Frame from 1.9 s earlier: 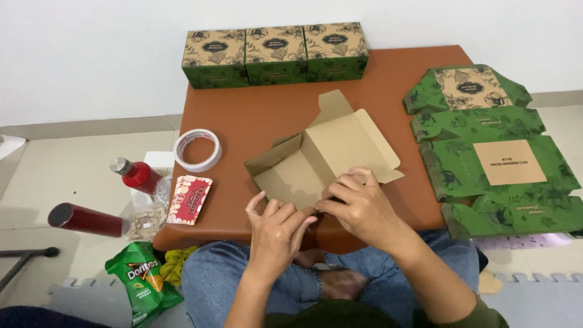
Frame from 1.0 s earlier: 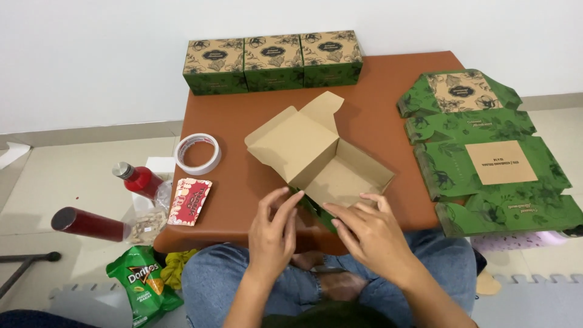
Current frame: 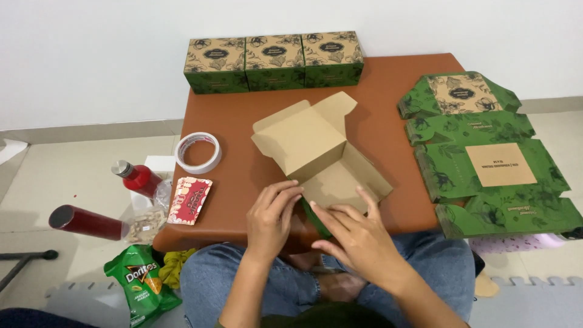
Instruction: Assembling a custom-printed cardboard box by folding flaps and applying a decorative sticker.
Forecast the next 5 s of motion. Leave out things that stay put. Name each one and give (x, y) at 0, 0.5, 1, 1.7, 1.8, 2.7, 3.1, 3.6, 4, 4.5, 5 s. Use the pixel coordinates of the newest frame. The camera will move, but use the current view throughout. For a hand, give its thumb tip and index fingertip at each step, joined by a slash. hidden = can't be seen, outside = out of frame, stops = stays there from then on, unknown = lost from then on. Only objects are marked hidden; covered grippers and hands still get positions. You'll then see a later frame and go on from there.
green and kraft floral cardboard box: (326, 168) (329, 175) (327, 176) (325, 170) (325, 170) (325, 170) (326, 169) (334, 176) (337, 196) stops
red thank-you sticker card: (189, 200) (189, 195) (186, 194) (305, 216) (325, 216) (320, 184) (331, 188) (331, 188) (331, 188) (331, 188) hidden
left hand: (297, 197)/(299, 190) (202, 205)/(187, 195) (192, 201)/(185, 197) (297, 222)/(301, 207) (317, 222)/(320, 213) (271, 198)/(270, 198) (274, 190)/(274, 193) (287, 170)/(262, 143) (287, 204)/(276, 164) (282, 193)/(275, 159) (292, 210)/(277, 177)
right hand: (315, 244)/(314, 203) (342, 230)/(333, 219) (336, 228)/(328, 218) (331, 238)/(323, 225) (341, 229)/(331, 215) (335, 191)/(339, 190) (357, 115)/(375, 91) (376, 155)/(375, 133) (371, 192)/(377, 162) (379, 184)/(381, 158) (371, 212)/(373, 171)

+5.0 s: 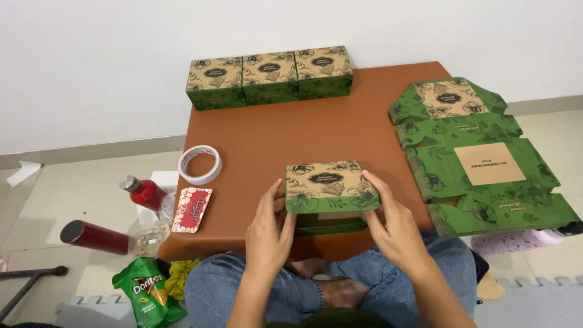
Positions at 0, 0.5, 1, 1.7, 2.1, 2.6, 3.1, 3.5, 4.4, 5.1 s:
green and kraft floral cardboard box: (328, 193) (327, 191) (326, 191) (326, 191) (385, 103) (379, 84) stops
left hand: (291, 213)/(277, 183) (297, 220)/(293, 202) (295, 220)/(293, 211) (293, 229)/(296, 216) (354, 125)/(356, 116) (358, 95)/(362, 89) (358, 94)/(362, 87) (363, 194)/(357, 165) (450, 225)/(431, 183) (453, 225)/(427, 182)
right hand: (368, 214)/(367, 175) (371, 215)/(373, 196) (367, 221)/(367, 211) (370, 226)/(367, 215) (425, 126)/(424, 114) (410, 93)/(410, 85) (404, 96)/(406, 84) (392, 208)/(390, 173) (458, 233)/(466, 206) (467, 226)/(465, 210)

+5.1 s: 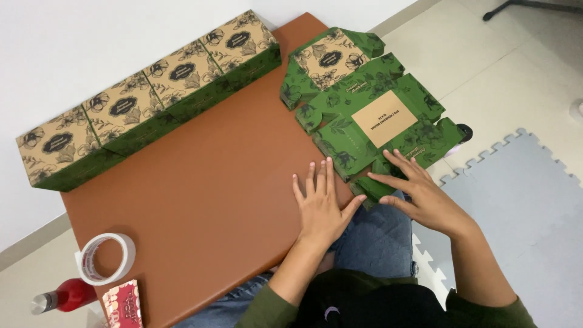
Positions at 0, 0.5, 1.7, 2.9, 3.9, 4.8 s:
flat green die-cut box blank: (373, 111) (375, 111) (231, 217) (219, 211) (219, 212) (237, 218)
left hand: (366, 197)/(330, 160) (361, 204)/(320, 166) (208, 325)/(207, 313) (195, 285)/(187, 271) (198, 292)/(179, 282) (185, 261)/(174, 268)
right hand: (376, 198)/(371, 177) (429, 163)/(419, 151) (317, 271)/(344, 214) (242, 277)/(234, 239) (265, 261)/(268, 216) (268, 205)/(269, 169)

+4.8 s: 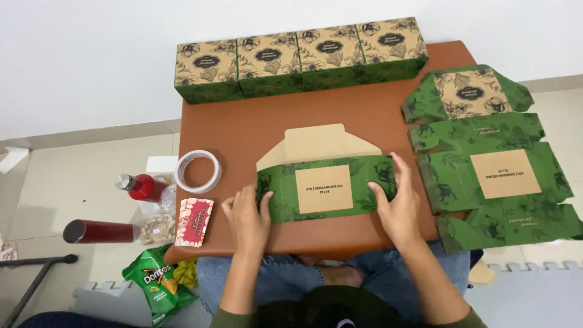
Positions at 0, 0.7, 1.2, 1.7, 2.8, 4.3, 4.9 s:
flat green die-cut box blank: (323, 180) (324, 179) (322, 179) (325, 179) (318, 190) stops
left hand: (273, 192)/(263, 194) (274, 194)/(259, 180) (275, 193)/(262, 179) (272, 189)/(261, 177) (340, 210)/(323, 177) (345, 217)/(348, 199) (297, 220)/(286, 208)
right hand: (371, 183)/(394, 152) (276, 203)/(282, 170) (345, 188)/(360, 160) (293, 203)/(291, 173) (337, 242)/(363, 201) (353, 184)/(350, 160) (362, 201)/(370, 179)

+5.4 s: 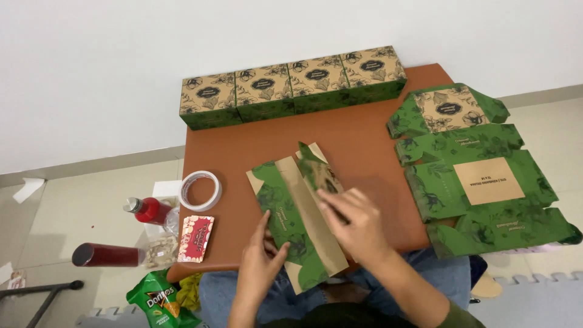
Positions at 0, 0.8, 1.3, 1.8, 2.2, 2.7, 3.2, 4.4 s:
flat green die-cut box blank: (301, 214) (308, 218) (304, 218) (305, 216) (307, 213) (311, 213) (308, 181) (307, 191)
left hand: (286, 249)/(267, 215) (295, 253)/(293, 215) (299, 250)/(292, 215) (299, 248)/(289, 215) (301, 248)/(291, 214) (305, 248)/(280, 210) (300, 245)/(310, 218) (342, 272)/(319, 237)
right hand: (325, 207)/(319, 194) (304, 194)/(306, 164) (329, 251)/(336, 209) (348, 260)/(345, 226) (302, 188)/(308, 159) (346, 239)/(345, 220) (336, 117)/(335, 110) (372, 269)/(380, 254)

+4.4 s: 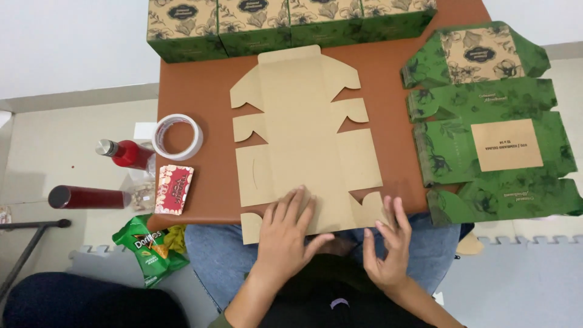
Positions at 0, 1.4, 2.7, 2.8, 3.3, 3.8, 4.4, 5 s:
left hand: (334, 235)/(312, 197) (314, 237)/(323, 188) (332, 199)/(325, 168) (332, 200)/(325, 168) (332, 200)/(325, 169) (333, 199)/(325, 169) (334, 199)/(326, 169) (331, 199)/(320, 168)
right hand: (366, 232)/(376, 219) (342, 222)/(348, 200) (348, 210)/(331, 184) (349, 215)/(332, 189) (338, 156)/(342, 136) (346, 155)/(339, 132) (345, 153)/(329, 124) (334, 116)/(343, 94)

